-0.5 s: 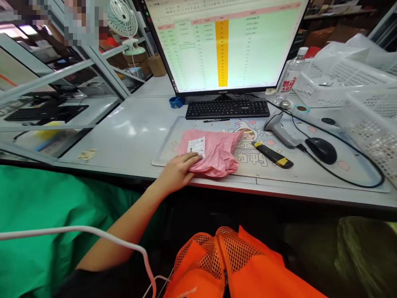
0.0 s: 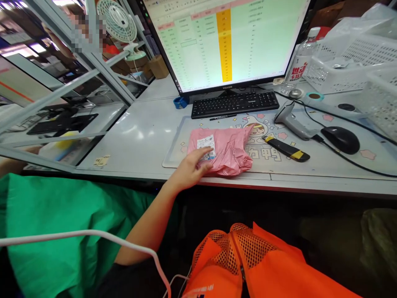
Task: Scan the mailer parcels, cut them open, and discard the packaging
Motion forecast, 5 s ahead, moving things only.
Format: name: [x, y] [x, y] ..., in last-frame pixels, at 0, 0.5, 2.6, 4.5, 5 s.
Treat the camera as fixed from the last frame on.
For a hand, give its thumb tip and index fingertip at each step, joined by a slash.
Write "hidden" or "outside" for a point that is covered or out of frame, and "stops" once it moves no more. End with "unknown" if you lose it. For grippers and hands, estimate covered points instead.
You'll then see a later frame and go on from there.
pink plastic mailer: [222, 151] [222, 153] [216, 155] stops
left hand: [214, 163]/[213, 148] [241, 171]/[237, 146] [209, 172]/[208, 153] stops

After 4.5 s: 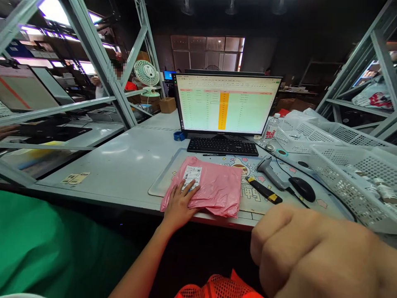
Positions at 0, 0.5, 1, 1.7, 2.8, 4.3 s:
pink plastic mailer: [206, 187] [206, 188] [208, 188] [201, 192] [197, 197] [205, 208]
black and yellow utility knife: [264, 190] [264, 190] [264, 190] [259, 177] [262, 190] [262, 190]
left hand: [198, 206]/[199, 186] [198, 205]/[202, 187] [178, 199]/[190, 184] [190, 177]/[187, 168] [206, 181]/[205, 183] [208, 186]/[209, 187]

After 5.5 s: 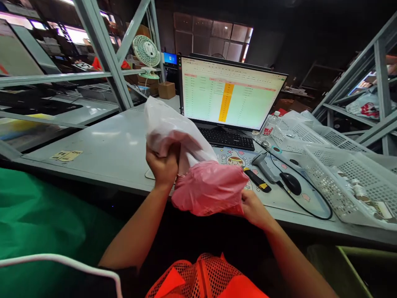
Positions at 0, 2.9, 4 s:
frosted bag with yellow garment: [174, 137] hidden [182, 177]
right hand: [227, 200]/[223, 196] [237, 245]/[232, 243] [264, 166]/[269, 161]

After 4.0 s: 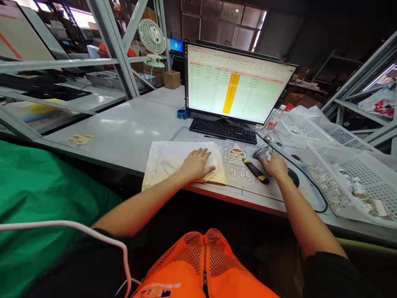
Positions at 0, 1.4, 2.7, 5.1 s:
gray barcode scanner: [264, 156] [248, 158] [265, 158] [265, 158]
left hand: [212, 168]/[208, 154] [216, 182]/[213, 163] [211, 176]/[212, 163] unknown
right hand: [263, 159]/[269, 155] [248, 164]/[251, 165] [231, 140]/[236, 135] [227, 177]/[226, 172]

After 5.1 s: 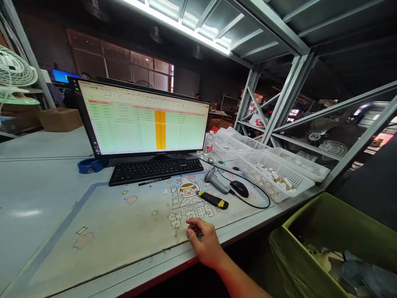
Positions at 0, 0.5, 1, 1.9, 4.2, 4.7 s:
yellow taped mailer: hidden hidden [57, 238] [139, 248] [158, 234] [157, 234]
right hand: [188, 232]/[185, 224] [193, 233]/[188, 228] [197, 231]/[192, 227] [195, 269]/[177, 241] [215, 182]/[216, 179] [213, 193]/[211, 190]

